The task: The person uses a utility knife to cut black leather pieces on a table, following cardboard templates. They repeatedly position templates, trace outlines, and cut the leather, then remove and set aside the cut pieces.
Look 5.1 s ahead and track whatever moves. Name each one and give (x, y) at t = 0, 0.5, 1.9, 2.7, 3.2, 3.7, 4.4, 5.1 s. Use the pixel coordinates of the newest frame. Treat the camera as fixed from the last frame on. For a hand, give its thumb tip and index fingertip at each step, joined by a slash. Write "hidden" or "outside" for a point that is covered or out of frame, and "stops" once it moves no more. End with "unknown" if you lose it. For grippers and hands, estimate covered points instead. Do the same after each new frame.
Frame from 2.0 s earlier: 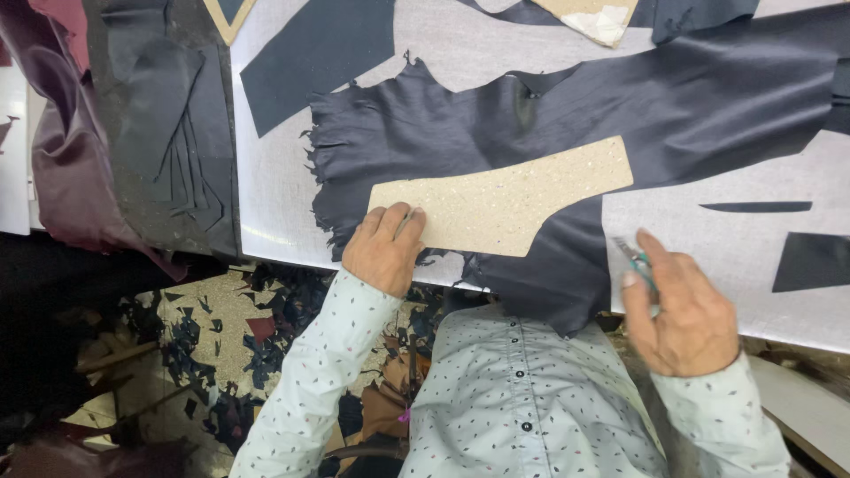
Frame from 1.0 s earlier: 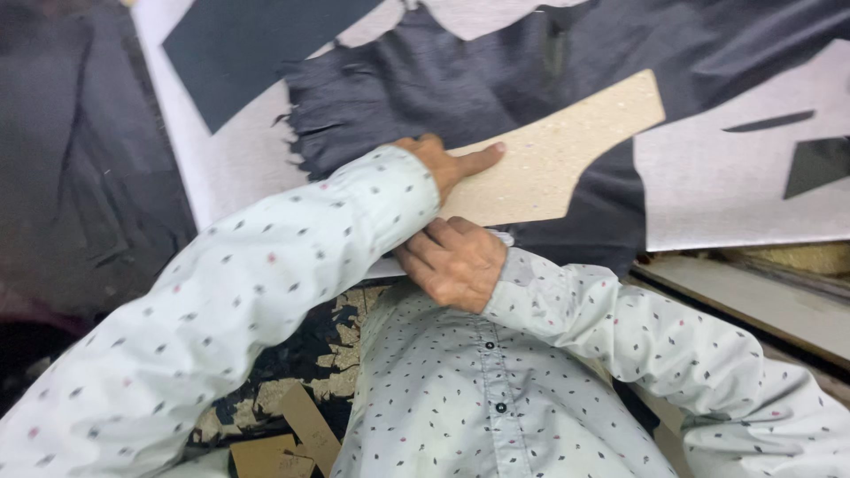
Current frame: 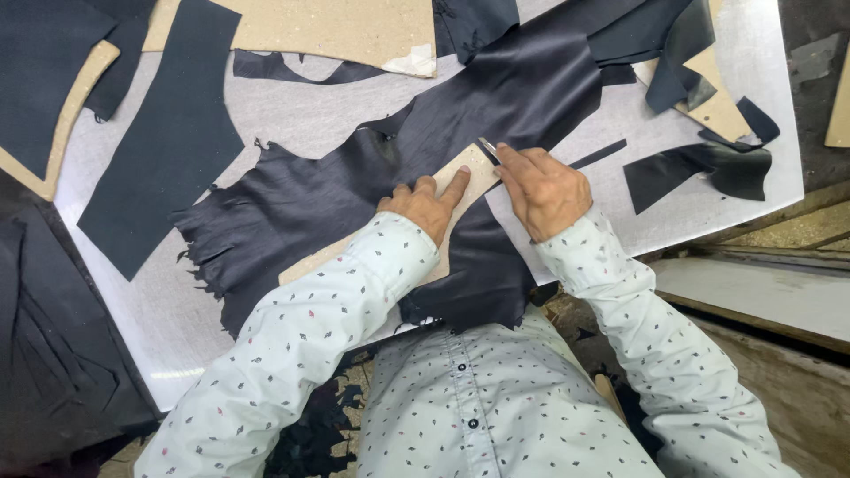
teal utility knife: (490, 150) (529, 185) (426, 289) (455, 298) (489, 265) (266, 247) (493, 138) (483, 157)
curved cardboard template with hole: (445, 212) (459, 216) (389, 280) (413, 261) (353, 248) (365, 221) (371, 231) (361, 226)
left hand: (432, 228)/(466, 170) (445, 219)/(478, 161) (443, 234)/(485, 179) (442, 207)/(485, 162) (390, 308)/(384, 257) (409, 371)/(366, 279) (416, 359)/(376, 264) (405, 354)/(367, 261)
right hand: (501, 170)/(501, 146) (549, 204)/(538, 177) (441, 243)/(457, 223) (459, 325)/(460, 296) (475, 262)/(475, 241) (279, 260)/(241, 250) (436, 184)/(405, 169) (504, 172)/(496, 153)

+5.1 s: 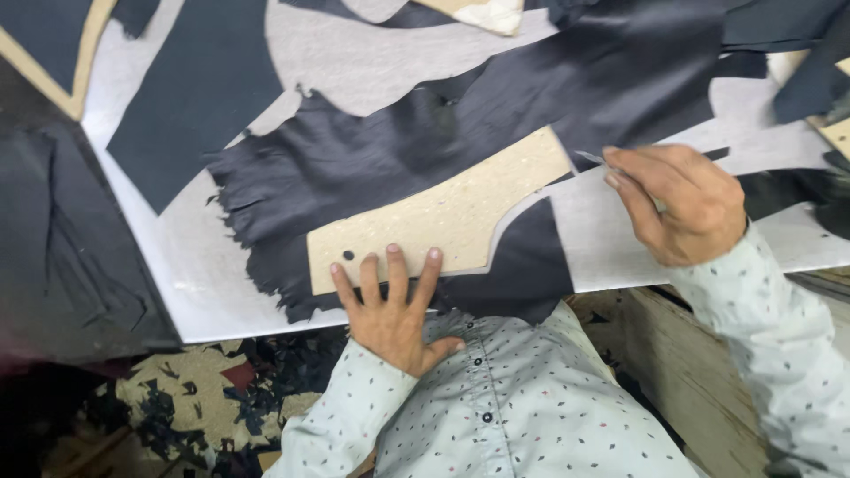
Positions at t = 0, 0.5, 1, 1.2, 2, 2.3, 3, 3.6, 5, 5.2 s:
teal utility knife: (594, 158) (471, 331) (473, 336) (474, 338) (476, 345) (554, 313) (573, 298) (544, 275) (781, 260) (560, 321)
curved cardboard template with hole: (442, 223) (332, 303) (350, 313) (350, 303) (239, 404) (383, 371) (604, 412) stops
large black leather hide: (465, 126) (465, 126) (465, 126) (465, 126) (465, 126) (465, 126) (465, 126) (465, 126) (513, 115) (598, 21)
curved dark grey leather panel: (206, 93) (206, 93) (206, 93) (206, 93) (206, 93) (206, 93) (263, 93) (428, 248) (702, 173) (524, 259)
curved black leather panel: hidden hidden hidden hidden hidden hidden (423, 363) (423, 363) (583, 329) (298, 431)
small black leather offcut: (529, 266) (529, 266) (543, 297) (550, 296) hidden hidden hidden hidden hidden hidden
left hand: (462, 354)/(434, 255) (420, 331)/(431, 268) (392, 249)/(444, 219) (391, 256)/(443, 225) (374, 344)/(376, 297) (396, 355)/(393, 295) (280, 167)/(235, 134) (432, 306)/(433, 272) (395, 301)/(345, 225) (417, 350)/(354, 246)
right hand: (616, 177)/(614, 156) (469, 342)/(476, 322) (344, 311)/(348, 291) (347, 315)/(345, 286) (455, 329)/(497, 313) (518, 301)/(535, 283) (544, 277)/(562, 251) (508, 255)/(559, 226) (677, 242)/(701, 218) (550, 313)/(537, 290)

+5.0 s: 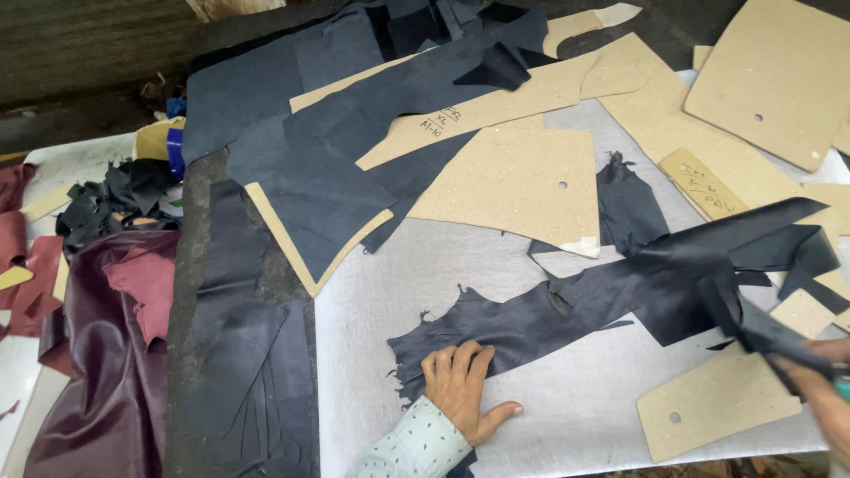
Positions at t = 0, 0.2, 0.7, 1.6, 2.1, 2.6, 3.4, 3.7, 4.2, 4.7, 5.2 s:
teal utility knife: (839, 385) (687, 426) (591, 265) (590, 266) (572, 250) (773, 421) outside outside outside outside (758, 312)
curved cardboard template with hole: (737, 385) (737, 385) (737, 385) (737, 385) (737, 385) (844, 368) outside outside outside stops
large black leather hide: (598, 299) (654, 248) (654, 248) (654, 248) (654, 248) (654, 248) (654, 248) (654, 248) (654, 248) (654, 248) (594, 289)
curved dark grey leather panel: (757, 325) (648, 370) (510, 331) outside outside hidden hidden hidden hidden hidden hidden
curved black leather panel: (737, 319) (619, 340) (516, 298) (415, 3) hidden hidden hidden hidden hidden hidden hidden
left hand: (526, 417)/(488, 348) (566, 443)/(527, 342) (491, 368)/(499, 337) (405, 0)/outside (435, 98)/(415, 66) (592, 425)/(593, 385) outside/(740, 429) outside outside/(568, 421) outside (409, 379)/(358, 362)
right hand: (758, 376)/(769, 357) (676, 420)/(661, 400) (561, 266)/(572, 258) (562, 252)/(576, 265) (552, 242)/(563, 249) (747, 396)/(783, 384) outside outside outside outside (723, 317)/(760, 316)

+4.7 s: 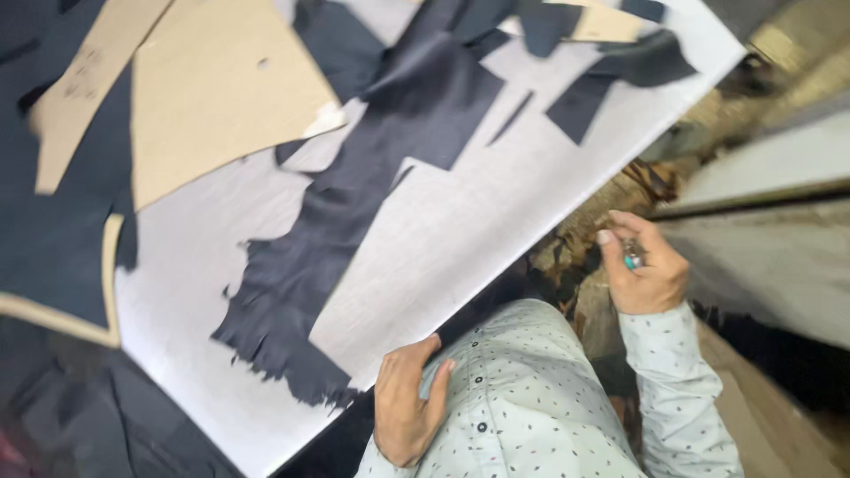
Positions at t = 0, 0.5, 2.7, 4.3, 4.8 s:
teal utility knife: (632, 255) (449, 98) (419, 289) (289, 363) (295, 395)
large black leather hide: (372, 159) (320, 178) (266, 226) (197, 265) (197, 265)
ragged black leather scrap: hidden hidden hidden (106, 424) (135, 376)
left hand: (440, 365)/(423, 342) (228, 385)/(173, 412) (53, 233)/outside outside (184, 437)/(138, 417)
right hand: (602, 234)/(615, 213) (429, 124)/(454, 100) (427, 304)/(432, 274) (271, 371)/(267, 337) (274, 397)/(271, 367)

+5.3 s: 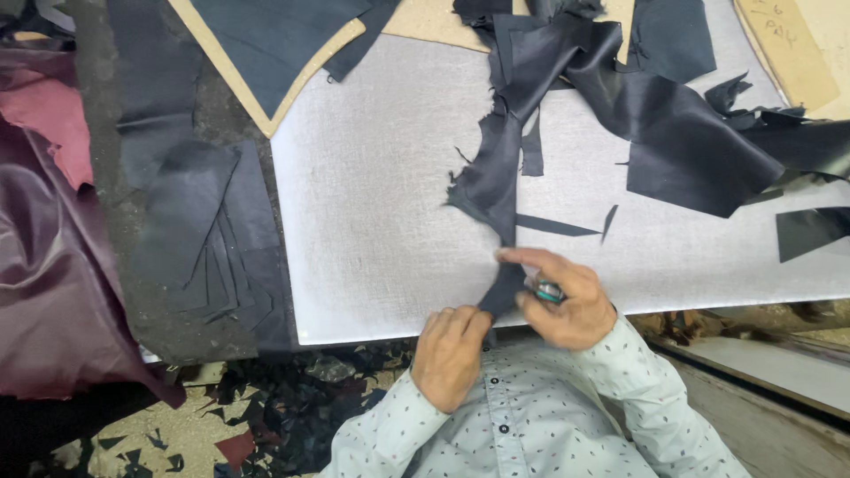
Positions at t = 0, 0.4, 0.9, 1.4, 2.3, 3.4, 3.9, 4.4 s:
teal utility knife: (546, 291) (548, 261) hidden hidden (655, 310) (575, 254) (519, 159) (517, 151)
ragged black leather scrap: (494, 199) (504, 244) (665, 325) (481, 206) (476, 245) (477, 254) (416, 246) (416, 246)
left hand: (471, 337)/(485, 316) (496, 312)/(475, 281) (519, 360)/(519, 356) (338, 256)/(343, 235) (326, 335)/(335, 313) (498, 303)/(456, 233) (471, 302)/(411, 238) (463, 309)/(413, 242)
right hand: (524, 298)/(504, 252) (519, 267)/(509, 247) (788, 132)/(819, 118) unknown

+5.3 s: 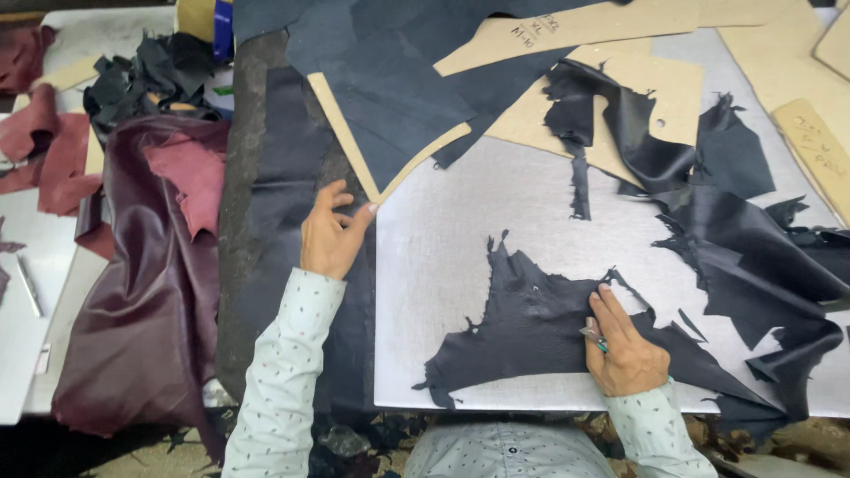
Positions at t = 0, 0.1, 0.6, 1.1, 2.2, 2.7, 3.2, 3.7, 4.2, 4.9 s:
teal utility knife: (596, 339) (594, 341) (588, 340) (597, 354) (522, 287) (533, 298) (534, 298) (538, 299) (542, 304) (530, 303)
stack of grey leather panels on cardboard template: (385, 119) (387, 122) (377, 117) (482, 200) (446, 204) (277, 96) (304, 54) (432, 169) stops
long black leather strip: (286, 153) (286, 153) (286, 153) (286, 153) (286, 153) (286, 153) (286, 153) (286, 153) (284, 145) (314, 143)
left hand: (374, 210)/(342, 186) (374, 182)/(329, 159) (359, 152)/(351, 145) (435, 243)/(431, 216) (410, 243)/(412, 218) (251, 144)/(244, 120) (270, 95)/(270, 66) (362, 160)/(348, 140) (280, 109)/(268, 99) (319, 174)/(316, 161)
right hand: (589, 322)/(594, 297) (589, 323)/(593, 298) (584, 326)/(587, 302) (596, 337)/(599, 316) (506, 269)/(506, 235) (519, 287)/(530, 251) (521, 287)/(529, 258) (523, 286)/(535, 254) (527, 292)/(536, 261) (510, 285)/(530, 247)

